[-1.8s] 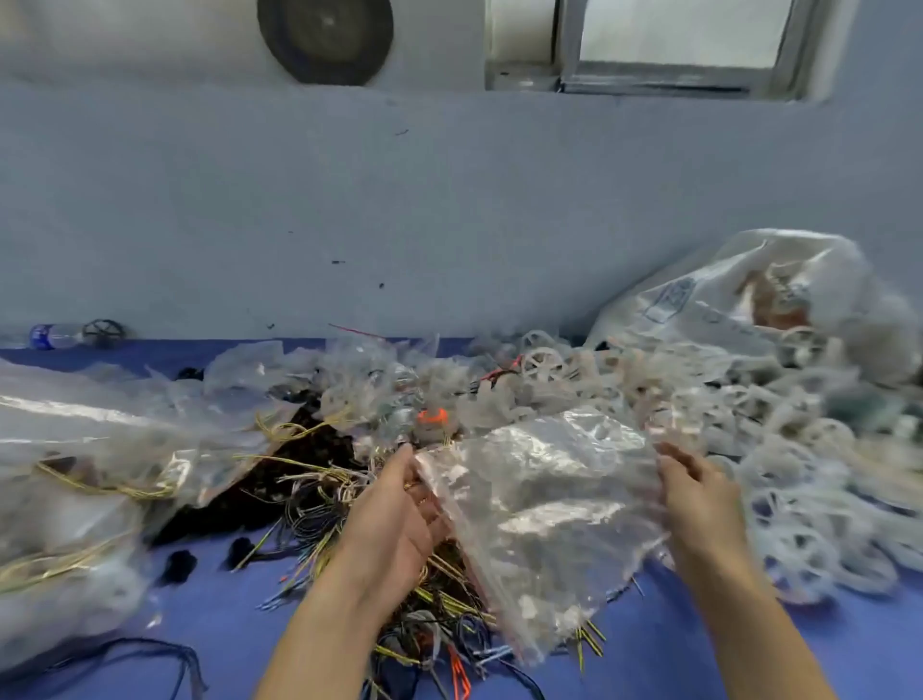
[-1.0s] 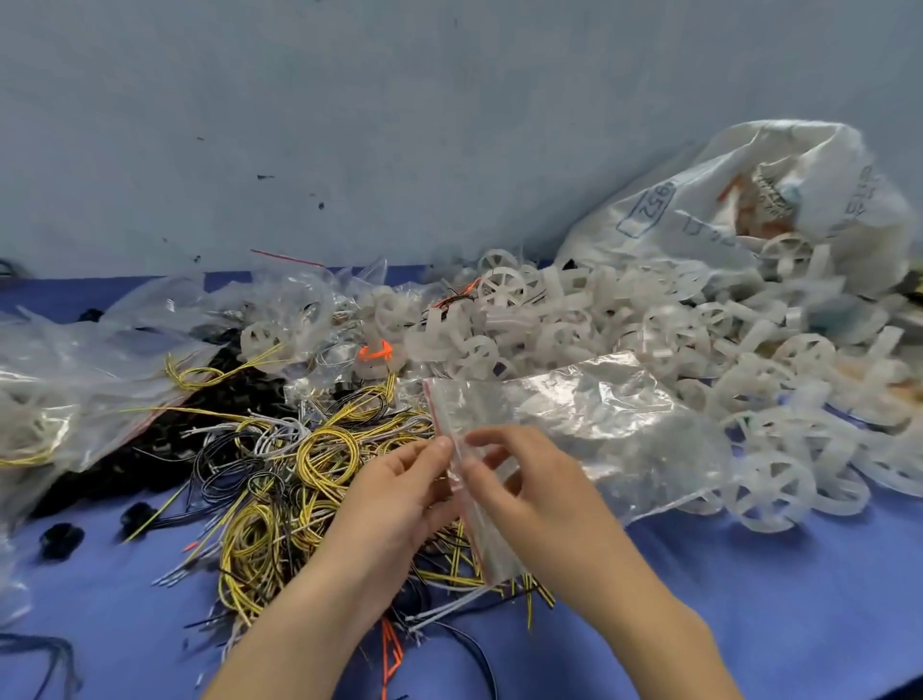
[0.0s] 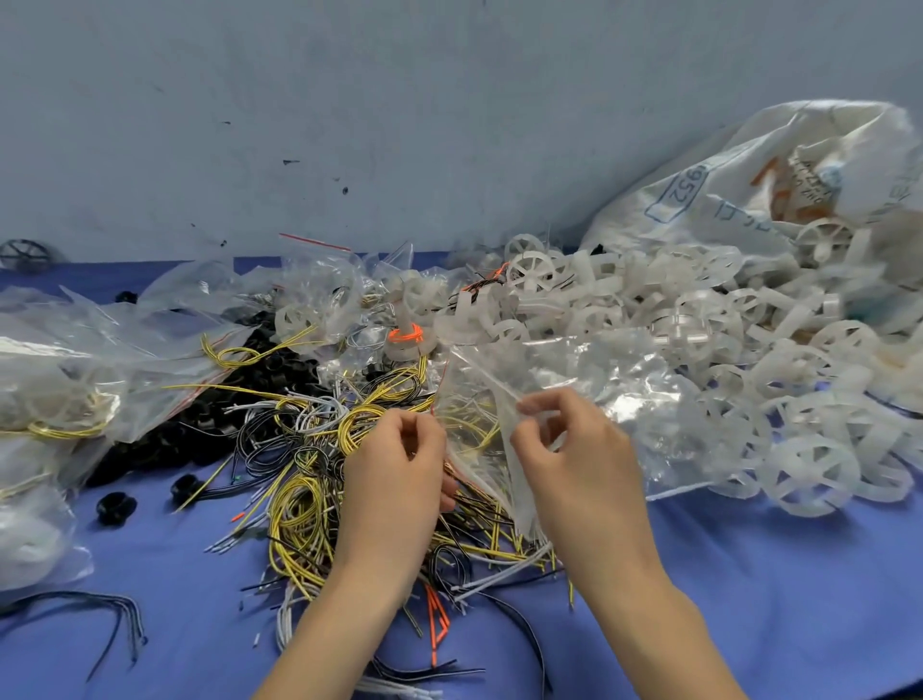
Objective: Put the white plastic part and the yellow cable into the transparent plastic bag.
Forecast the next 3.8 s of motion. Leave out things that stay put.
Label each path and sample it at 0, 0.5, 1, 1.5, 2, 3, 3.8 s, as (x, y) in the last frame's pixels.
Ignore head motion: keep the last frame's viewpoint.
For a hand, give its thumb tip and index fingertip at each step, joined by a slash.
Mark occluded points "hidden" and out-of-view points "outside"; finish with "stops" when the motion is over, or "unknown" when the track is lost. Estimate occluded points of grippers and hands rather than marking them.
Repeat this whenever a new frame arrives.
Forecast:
transparent zip bag: (584, 419) (605, 427) (584, 441) (579, 443) (585, 441) (549, 402) (561, 375)
coiled yellow cable: (366, 427) (366, 427) (366, 427) (366, 435) (336, 357) hidden (507, 405)
left hand: (427, 411)/(443, 435) (458, 419)/(457, 427) (345, 421)/(333, 435) (350, 424)/(344, 433) (300, 347)/(306, 346) (454, 469)/(482, 436) (500, 438)/(524, 431)
right hand: (524, 418)/(517, 415) (536, 412)/(516, 398) (502, 463)/(486, 424) (503, 443)/(488, 423) (517, 439)/(500, 418) (470, 457)/(454, 427) (491, 453)/(456, 421)

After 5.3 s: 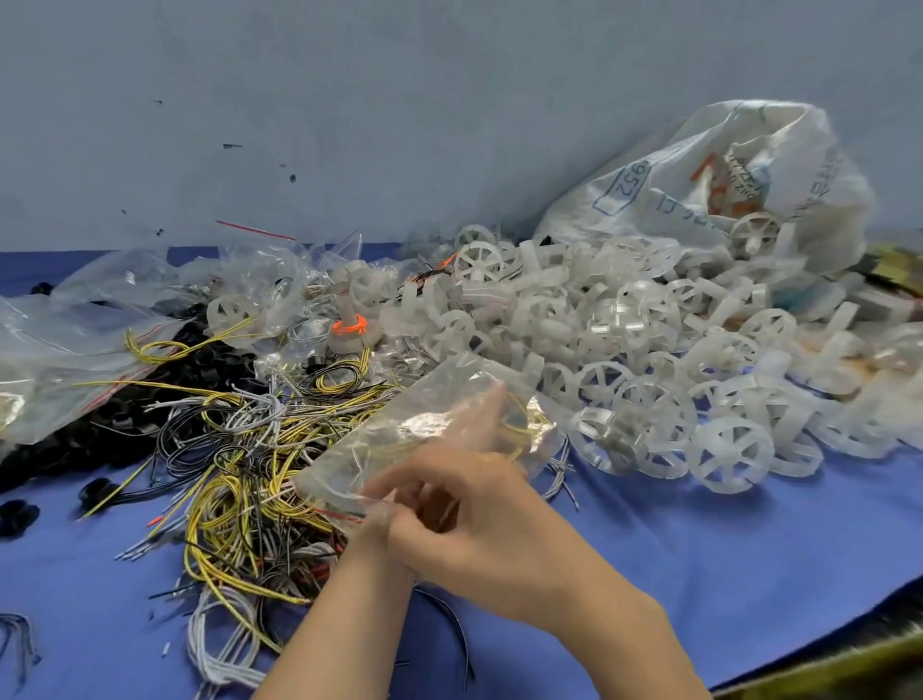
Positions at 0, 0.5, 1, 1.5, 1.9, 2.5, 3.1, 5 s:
transparent zip bag: (440, 430) (458, 513) (455, 502) (427, 501) (416, 500) (416, 509) (443, 509) (429, 501)
coiled yellow cable: hidden hidden (528, 533) (510, 531) (473, 540) hidden hidden (409, 554)
coiled white cable: hidden hidden hidden (240, 415) (250, 416) (186, 340) (263, 478) (506, 471)
right hand: (390, 508)/(360, 498) (461, 382)/(440, 387) (469, 403)/(467, 425) (444, 379)/(428, 376) (391, 388)/(355, 383) (364, 425)/(290, 419) (339, 446)/(306, 473) (346, 429)/(318, 438)

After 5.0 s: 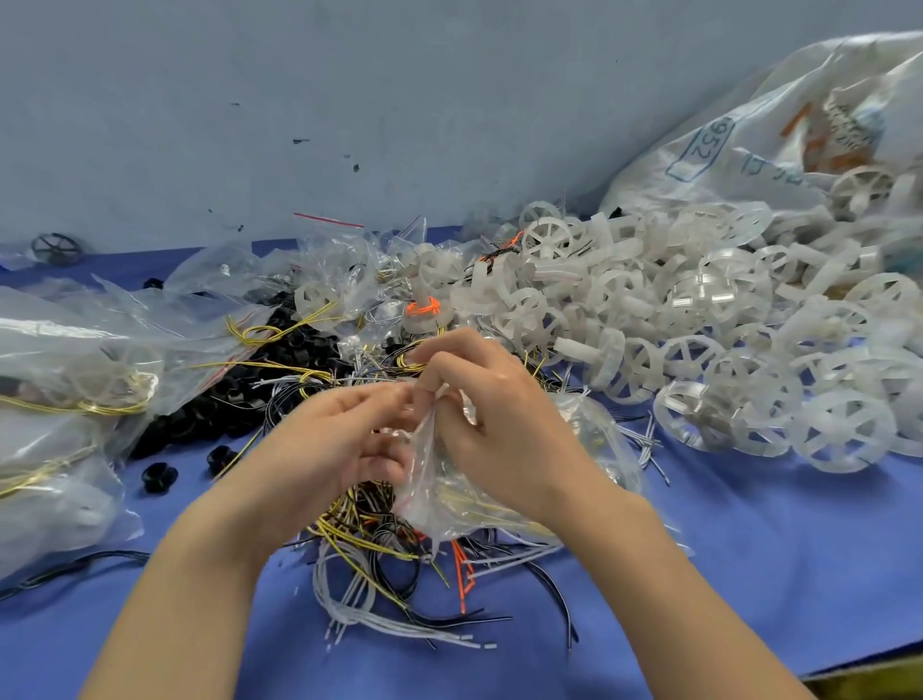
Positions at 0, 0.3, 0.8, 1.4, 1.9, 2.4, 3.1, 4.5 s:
transparent zip bag: (526, 469) (520, 469) (517, 469) (518, 470) (518, 469) (521, 468) (516, 479) (510, 479)
coiled yellow cable: (512, 517) (525, 519) (527, 520) (524, 520) (527, 521) (529, 520) (520, 522) (560, 524)
coiled white cable: (606, 440) (612, 441) (616, 441) (615, 441) (617, 442) (619, 442) (614, 445) (620, 477)
thin black cable: hidden (299, 418) (300, 400) (293, 386) (286, 427) (231, 372) (288, 352) (207, 349)
left hand: (403, 391)/(428, 405) (251, 413)/(274, 408) (319, 399)/(312, 446) (271, 377)/(290, 381) (268, 389)/(280, 411) (171, 344)/(200, 355) (276, 360)/(289, 355) (196, 360)/(211, 350)
right hand: (446, 400)/(421, 408) (464, 396)/(437, 413) (470, 399)/(447, 415) (475, 402)/(448, 422) (473, 403)/(446, 426) (481, 403)/(440, 426) (440, 367)/(403, 344) (447, 316)/(430, 331)

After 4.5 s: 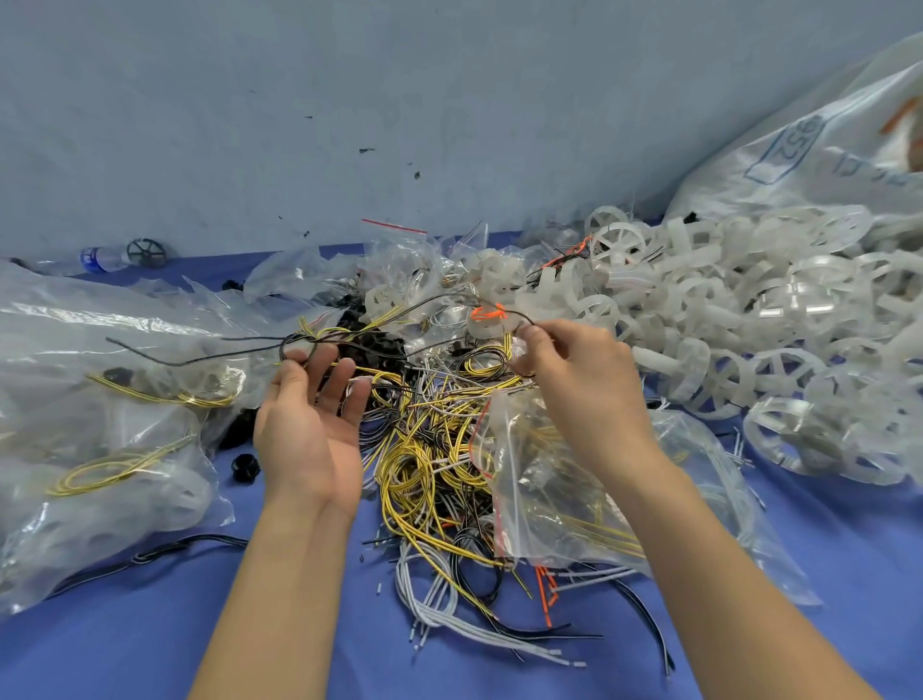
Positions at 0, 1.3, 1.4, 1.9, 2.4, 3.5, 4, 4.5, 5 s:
transparent zip bag: (620, 494) (620, 494) (620, 494) (620, 494) (620, 494) (615, 506) (612, 506) (638, 513) (638, 513)
coiled yellow cable: (613, 540) (613, 540) (613, 540) (613, 540) (613, 540) (602, 537) (608, 542) (718, 537) (718, 537)
thin black cable: (303, 349) (400, 353) (410, 354) (456, 324) (464, 304) hidden (335, 451) stops
coiled black cable: (476, 580) (476, 580) (476, 580) (476, 580) (476, 580) (476, 580) (472, 555) (451, 484) (428, 405)
left hand: (290, 359)/(306, 350) (375, 347)/(397, 353) (390, 342)/(410, 346) (416, 320)/(418, 305) (479, 336)/(459, 282) (424, 469)/(434, 422) (470, 526)/(452, 528) (433, 455)/(444, 438) (401, 391)/(406, 376)
right hand: (531, 323)/(511, 338) (526, 365)/(479, 367) (504, 355)/(474, 348) (472, 332)/(456, 329) (486, 312)/(465, 298) (513, 421)/(439, 456) (517, 398)/(450, 428) (432, 422)/(410, 413) (421, 416)/(435, 430)

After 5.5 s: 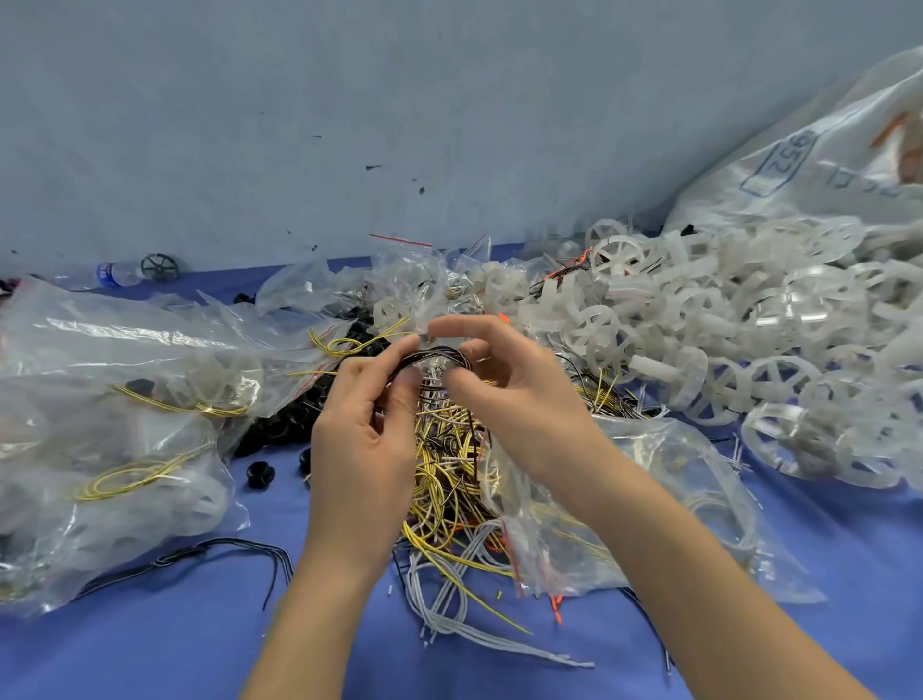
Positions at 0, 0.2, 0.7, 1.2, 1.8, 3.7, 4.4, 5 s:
transparent zip bag: (635, 512) (635, 512) (635, 512) (635, 512) (634, 517) (606, 518) (582, 517) (576, 523)
coiled yellow cable: (710, 537) (710, 537) (710, 537) (710, 537) (659, 563) (683, 559) (618, 566) (620, 570)
coiled white cable: (717, 527) (717, 527) (717, 527) hidden hidden (711, 549) hidden hidden
coiled black cable: (433, 364) (431, 365) (448, 352) (410, 416) (491, 487) (697, 537) hidden hidden
small black plastic spool: (260, 475) (260, 475) (260, 475) (260, 475) (260, 475) (260, 475) (263, 455) hidden
left hand: (413, 371)/(423, 335) (408, 362)/(415, 323) (435, 368)/(460, 391) (380, 427)/(402, 443) (478, 472)/(478, 513) (550, 464)/(570, 471) (281, 482)/(283, 444) (320, 402)/(324, 390)
right hand: (448, 376)/(426, 333) (444, 367)/(431, 364) (460, 349)/(452, 352) (521, 379)/(468, 382) (528, 433)/(499, 456) (589, 383)/(547, 381) (483, 388)/(435, 403) (511, 429)/(438, 469)

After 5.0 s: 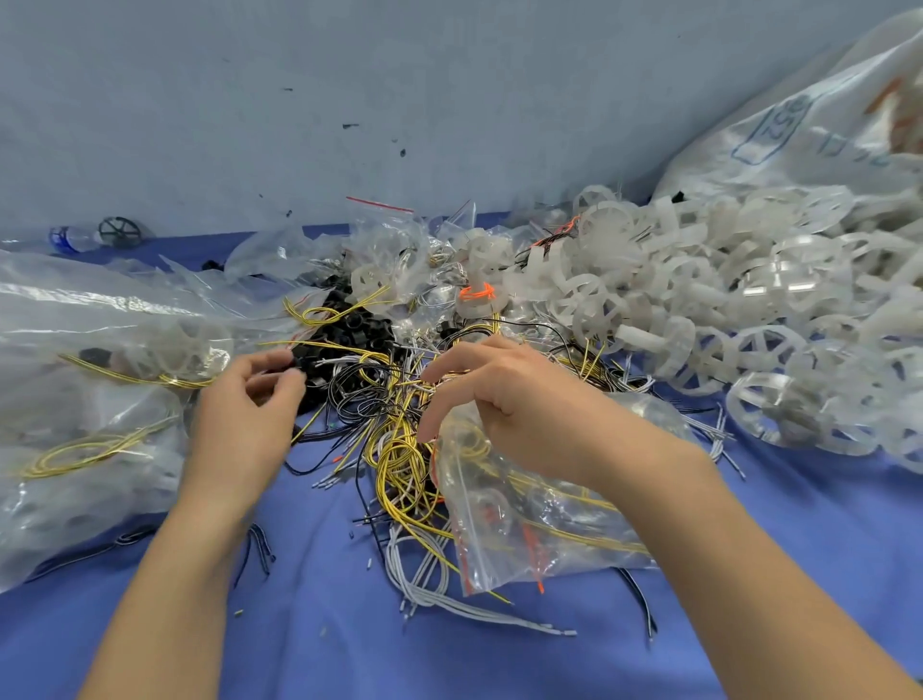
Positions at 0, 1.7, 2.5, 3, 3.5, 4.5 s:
transparent zip bag: (562, 494) (582, 489) stops
coiled yellow cable: (606, 540) (672, 518) (678, 522) stops
left hand: (293, 372)/(297, 359) (537, 479)/(545, 441) (550, 421)/(558, 417) (486, 336)/(505, 339) (381, 328)/(406, 325) (364, 335)/(388, 332)
right hand: (495, 399)/(418, 440) (599, 318)/(558, 332) (673, 302)/(640, 302) (716, 298)/(691, 291) (711, 301)/(686, 293) (680, 354)/(676, 312)

